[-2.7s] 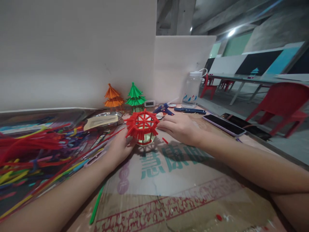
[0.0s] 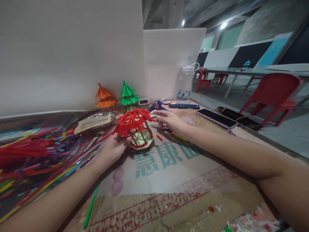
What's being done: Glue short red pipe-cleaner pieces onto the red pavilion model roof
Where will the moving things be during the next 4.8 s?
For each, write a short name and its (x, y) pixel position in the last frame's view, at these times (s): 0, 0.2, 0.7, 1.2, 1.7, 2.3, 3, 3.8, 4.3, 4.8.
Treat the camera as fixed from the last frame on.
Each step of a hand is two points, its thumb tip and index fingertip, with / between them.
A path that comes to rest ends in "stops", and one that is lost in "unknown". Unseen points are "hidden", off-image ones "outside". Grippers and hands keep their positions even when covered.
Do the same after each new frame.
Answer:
red pipe-cleaner pavilion model: (136, 128) (137, 129) (137, 129) (138, 129) (135, 128) (132, 125) stops
left hand: (134, 137)/(135, 133) (135, 137)/(136, 133) (135, 137)/(136, 132) (135, 138)/(136, 132) (132, 135)/(133, 132) (131, 133)/(130, 130) (128, 131)/(126, 129) stops
right hand: (154, 117)/(152, 115) (150, 124)/(147, 122) (152, 119)/(155, 119) (149, 125)/(149, 125) (161, 95)/(165, 101) (169, 110)/(170, 111) (168, 96)/(171, 106) (146, 119)/(146, 120) (147, 114)/(146, 115) (150, 113)/(149, 113)

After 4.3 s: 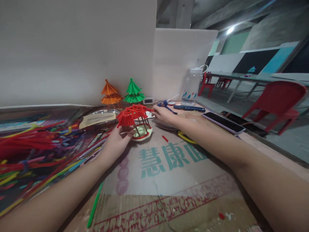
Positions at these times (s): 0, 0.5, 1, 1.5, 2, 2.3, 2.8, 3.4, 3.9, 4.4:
left hand: (136, 129)/(133, 127) (136, 130)/(133, 128) (137, 130)/(133, 128) (138, 131)/(134, 127) (138, 133)/(135, 124) (138, 132)/(135, 124) (126, 131)/(121, 119) (155, 143)/(159, 133) (153, 138)/(155, 134) (139, 123)/(138, 126)
right hand: (153, 113)/(152, 114) (156, 112)/(154, 112) (161, 116)/(160, 118) (147, 127)/(147, 125) (145, 127)/(150, 129) (153, 114)/(157, 118) (175, 92)/(176, 104) (150, 137)/(151, 139) (158, 153)/(133, 135) (168, 105)/(160, 93)

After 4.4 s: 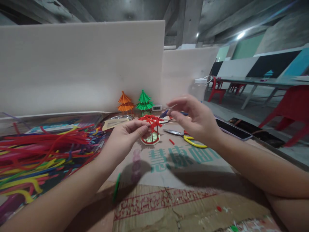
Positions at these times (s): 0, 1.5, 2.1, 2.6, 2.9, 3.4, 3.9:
left hand: (151, 127)/(150, 128) (159, 137)/(158, 139) (153, 129)/(153, 131) (158, 137)/(162, 132) (159, 141)/(164, 134) (159, 137)/(161, 137) (154, 131)/(154, 138)
right hand: (172, 114)/(166, 106) (160, 137)/(148, 138) (161, 141)/(149, 119) (162, 130)/(155, 133) (161, 130)/(163, 132) (158, 141)/(148, 135) (157, 137)/(152, 128)

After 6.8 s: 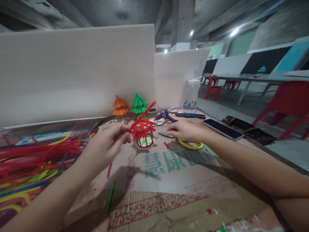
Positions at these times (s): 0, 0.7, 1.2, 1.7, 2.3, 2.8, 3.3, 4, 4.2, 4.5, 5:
red pipe-cleaner pavilion model: (144, 133) (144, 133) (144, 133) (144, 133) (137, 126) stops
long red pipe cleaner: (131, 127) (139, 116) (153, 122) (170, 112) (171, 110) (154, 104) (135, 99) (131, 109) (146, 112) (156, 113) (153, 108)
left hand: (129, 135)/(131, 136) (148, 124)/(143, 124) (156, 125)/(156, 124) (157, 145)/(159, 134) (146, 145)/(146, 141) (150, 144)/(152, 147) (150, 144)/(149, 148) (149, 142)/(149, 144) (149, 142)/(150, 142) (150, 143)/(149, 141) (150, 144)/(148, 138)
right hand: (166, 134)/(168, 138) (157, 146)/(154, 141) (155, 156)/(152, 154) (161, 137)/(162, 139) (158, 136)/(160, 136) (149, 137)/(150, 137) (148, 136)/(146, 137) (148, 142)/(149, 142) stops

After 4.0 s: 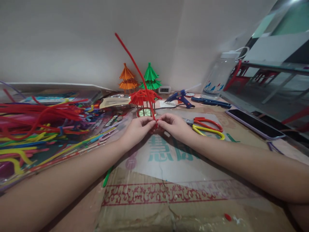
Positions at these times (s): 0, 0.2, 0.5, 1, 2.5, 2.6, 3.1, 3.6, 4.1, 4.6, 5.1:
long red pipe cleaner: (141, 76) (160, 85) (173, 87) (170, 80) (155, 93) (153, 94) (152, 92) (152, 92) (153, 93) stops
left hand: (159, 122)/(158, 125) (158, 123)/(159, 122) (159, 124)/(157, 121) (159, 125)/(157, 118) (160, 124)/(159, 130) (160, 125)/(159, 130) (160, 125)/(159, 129) (159, 124)/(158, 129) (159, 126)/(159, 130) (158, 123)/(156, 128) (161, 127)/(159, 132)
right hand: (157, 122)/(158, 123) (157, 122)/(158, 123) (157, 122)/(158, 123) (155, 122)/(158, 123) (157, 120)/(158, 121) (157, 120)/(158, 121) (157, 121)/(158, 121) (157, 120)/(159, 121) (157, 121)/(158, 122) (157, 126)/(159, 118) (156, 131)/(160, 123)

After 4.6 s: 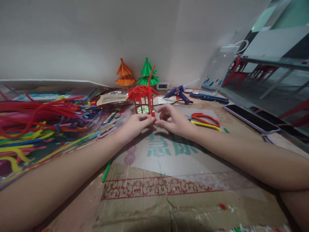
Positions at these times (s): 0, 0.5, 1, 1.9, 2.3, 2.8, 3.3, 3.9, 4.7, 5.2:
long red pipe cleaner: (149, 88) (150, 90) (147, 84) (162, 79) (160, 80) (163, 73) (161, 74) (171, 76) (163, 77) (173, 80)
red and yellow scissors: (200, 121) (200, 121) (200, 121) (200, 121) (200, 121) (200, 121) (200, 121) (196, 120) (194, 124) (193, 126)
short red pipe-cleaner piece: (154, 115) (157, 119) hidden hidden hidden hidden hidden (157, 119) (157, 118) (162, 123)
right hand: (155, 123)/(158, 115) (154, 127)/(158, 119) (156, 120)/(155, 121) (157, 117)/(158, 119) (155, 118)/(157, 120) (156, 117)/(157, 120) (156, 118)/(157, 120) (183, 117)/(179, 112) unknown

